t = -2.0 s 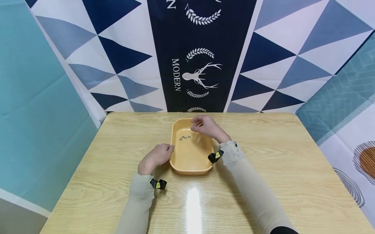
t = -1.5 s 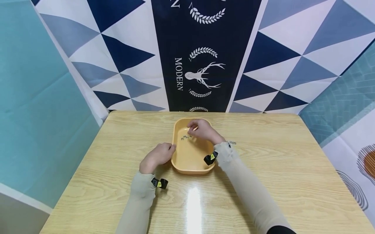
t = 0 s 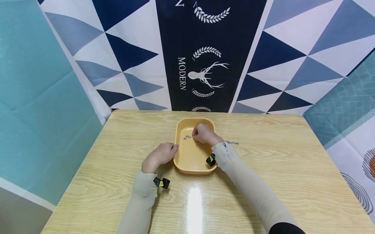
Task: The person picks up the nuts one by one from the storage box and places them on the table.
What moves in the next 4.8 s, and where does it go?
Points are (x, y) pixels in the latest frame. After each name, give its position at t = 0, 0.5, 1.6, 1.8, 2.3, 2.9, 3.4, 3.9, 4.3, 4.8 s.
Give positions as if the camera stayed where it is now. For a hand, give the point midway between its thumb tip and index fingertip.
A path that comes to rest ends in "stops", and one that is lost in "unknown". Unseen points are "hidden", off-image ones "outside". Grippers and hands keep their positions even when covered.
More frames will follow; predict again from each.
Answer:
small metal nut: (193, 136) (193, 136) (195, 130) (197, 129) (203, 129) (214, 130) (224, 132) (236, 136) (239, 139) (241, 142)
right hand: (200, 137) (200, 138) (202, 132) (204, 131) (210, 130) (221, 131) (232, 132) (242, 136) (246, 140) (247, 143)

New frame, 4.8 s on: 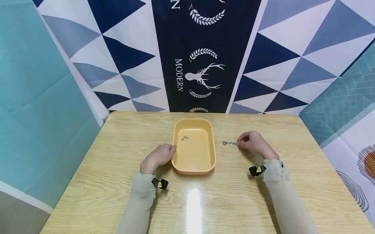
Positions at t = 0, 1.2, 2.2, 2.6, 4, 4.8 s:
right hand: (244, 143) (244, 145) (243, 144) (243, 145) (247, 142) (227, 126)

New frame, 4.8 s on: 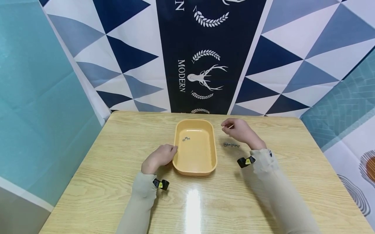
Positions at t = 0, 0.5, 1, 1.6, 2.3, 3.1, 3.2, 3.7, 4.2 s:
right hand: (229, 127) (211, 126) (205, 125) (199, 127) (196, 129) (197, 133) (197, 134) (196, 139) (195, 139)

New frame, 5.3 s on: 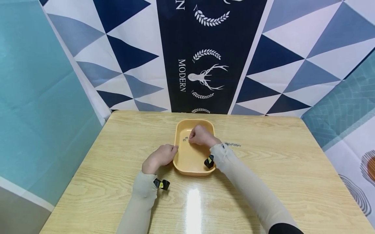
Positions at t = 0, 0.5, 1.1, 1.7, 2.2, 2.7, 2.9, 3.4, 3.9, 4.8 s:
small metal nut: (189, 139) (190, 139) (191, 136) (198, 135) (205, 133) (211, 133) (216, 134) (226, 137) (233, 140) (241, 146)
right hand: (196, 142) (197, 141) (198, 137) (204, 136) (211, 135) (217, 135) (222, 135) (232, 138) (239, 141) (247, 147)

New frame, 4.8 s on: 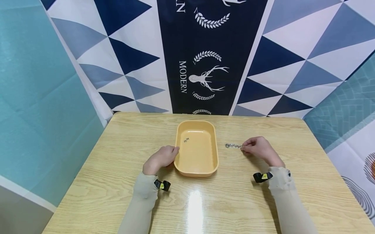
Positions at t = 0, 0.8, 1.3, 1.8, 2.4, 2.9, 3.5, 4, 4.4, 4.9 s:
right hand: (248, 148) (249, 148) (249, 148) (249, 148) (249, 148) (249, 148) (246, 135) (237, 123) (229, 114) (215, 114)

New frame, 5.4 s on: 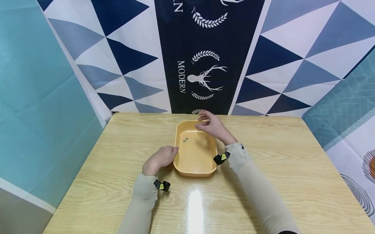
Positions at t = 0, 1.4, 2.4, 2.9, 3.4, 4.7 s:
small metal nut: (187, 138) (187, 138) (187, 139) (186, 139) (187, 138) (198, 130)
right hand: (203, 120) (193, 134) (194, 139) (193, 139) (194, 140) (205, 131)

